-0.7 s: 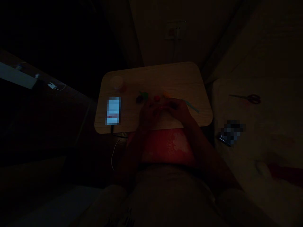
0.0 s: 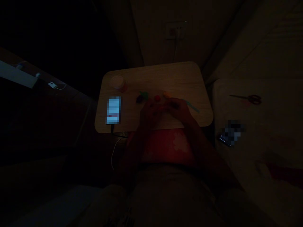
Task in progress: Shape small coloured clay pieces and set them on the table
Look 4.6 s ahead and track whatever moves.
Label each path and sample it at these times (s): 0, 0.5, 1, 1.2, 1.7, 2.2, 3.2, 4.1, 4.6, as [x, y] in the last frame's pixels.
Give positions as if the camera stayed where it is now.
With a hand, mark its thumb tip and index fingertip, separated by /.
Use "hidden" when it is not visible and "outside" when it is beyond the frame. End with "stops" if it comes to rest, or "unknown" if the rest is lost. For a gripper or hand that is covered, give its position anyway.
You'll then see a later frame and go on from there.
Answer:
left hand: [164, 109]/[162, 106] [165, 109]/[162, 106] [158, 106]/[157, 102] [155, 104]/[157, 105] [163, 108]/[161, 102] [163, 108]/[163, 110] [158, 104]/[160, 106] [150, 100]/[152, 103] [152, 100]/[153, 103]
right hand: [164, 107]/[165, 106] [163, 108]/[165, 108] [164, 107]/[163, 106] [163, 108]/[163, 106] [162, 109]/[161, 108] [160, 111]/[161, 108] [170, 101]/[166, 101] [172, 99]/[169, 99] [169, 101]/[172, 104]

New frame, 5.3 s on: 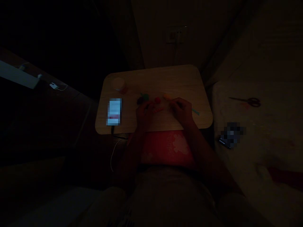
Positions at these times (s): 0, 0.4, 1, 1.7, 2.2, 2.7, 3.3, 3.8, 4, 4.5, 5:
left hand: [153, 103]/[154, 104] [151, 102]/[154, 104] [152, 103]/[154, 105] [159, 110]/[160, 106] [164, 111]/[163, 106] [163, 110]/[162, 108] stops
right hand: [171, 101]/[171, 106] [172, 100]/[170, 102] [177, 97]/[178, 109] [171, 101]/[170, 100] [170, 102]/[169, 107] [170, 103]/[167, 102] [169, 104]/[169, 106] [167, 106]/[166, 104] [167, 106]/[166, 107] [165, 108]/[166, 107] [165, 109]/[166, 108]

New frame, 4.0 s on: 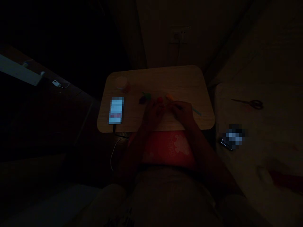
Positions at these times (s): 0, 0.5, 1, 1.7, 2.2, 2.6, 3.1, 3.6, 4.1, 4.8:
left hand: [166, 109]/[164, 107] [166, 109]/[163, 107] [165, 108]/[163, 107] [161, 108]/[161, 105] [164, 109]/[163, 100] [166, 110]/[166, 108] [166, 110]/[164, 114] [166, 111]/[165, 114] [164, 109]/[165, 111] [163, 109]/[163, 111]
right hand: [169, 107]/[168, 107] [166, 108]/[168, 107] [167, 109]/[168, 108] [167, 109]/[166, 108] [163, 113]/[161, 106] [165, 111]/[163, 112] [162, 115]/[161, 112] [165, 112]/[163, 114] [164, 111]/[164, 111] [169, 108]/[167, 110]

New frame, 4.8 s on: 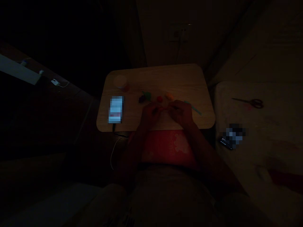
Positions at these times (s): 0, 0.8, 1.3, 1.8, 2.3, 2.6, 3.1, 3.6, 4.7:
left hand: [163, 108]/[163, 110] [162, 108]/[162, 109] [159, 106]/[161, 110] [157, 103]/[160, 103] [156, 104]/[154, 113] [152, 103]/[153, 107] [155, 102]/[156, 98] [158, 104]/[161, 105] [162, 108]/[164, 107]
right hand: [169, 107]/[167, 109] [170, 105]/[172, 108] [174, 100]/[176, 107] [173, 101]/[171, 103] [174, 100]/[177, 110] [174, 100]/[174, 106] [174, 100]/[171, 99] [173, 101]/[173, 102] [171, 104]/[170, 104]

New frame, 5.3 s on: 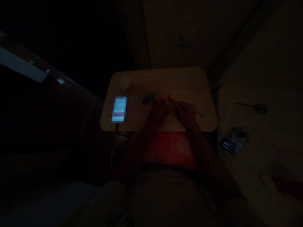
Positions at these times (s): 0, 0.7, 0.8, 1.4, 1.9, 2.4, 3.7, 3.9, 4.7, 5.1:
right hand: [174, 105]/[172, 108] [177, 102]/[176, 112] [177, 102]/[177, 113] [171, 109]/[170, 110] [172, 108]/[171, 112] [171, 108]/[168, 107] [168, 111]/[168, 110] [168, 111]/[169, 110] [167, 113]/[165, 114] [167, 112]/[164, 110]

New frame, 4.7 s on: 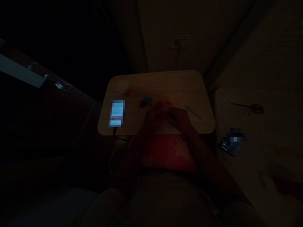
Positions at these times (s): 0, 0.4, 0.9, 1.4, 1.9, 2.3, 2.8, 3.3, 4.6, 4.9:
left hand: [165, 113]/[166, 116] [164, 113]/[165, 112] [157, 109]/[158, 113] [164, 112]/[163, 106] [167, 113]/[167, 110] [166, 113]/[167, 112] [164, 111]/[163, 109] [165, 112]/[163, 111] stops
right hand: [165, 116]/[163, 116] [165, 114]/[162, 113] [164, 114]/[166, 112] [166, 114]/[163, 113] [172, 109]/[170, 110] [173, 107]/[171, 109] [171, 109]/[169, 109] [169, 111]/[169, 111] [169, 110]/[166, 106] [169, 111]/[169, 112]

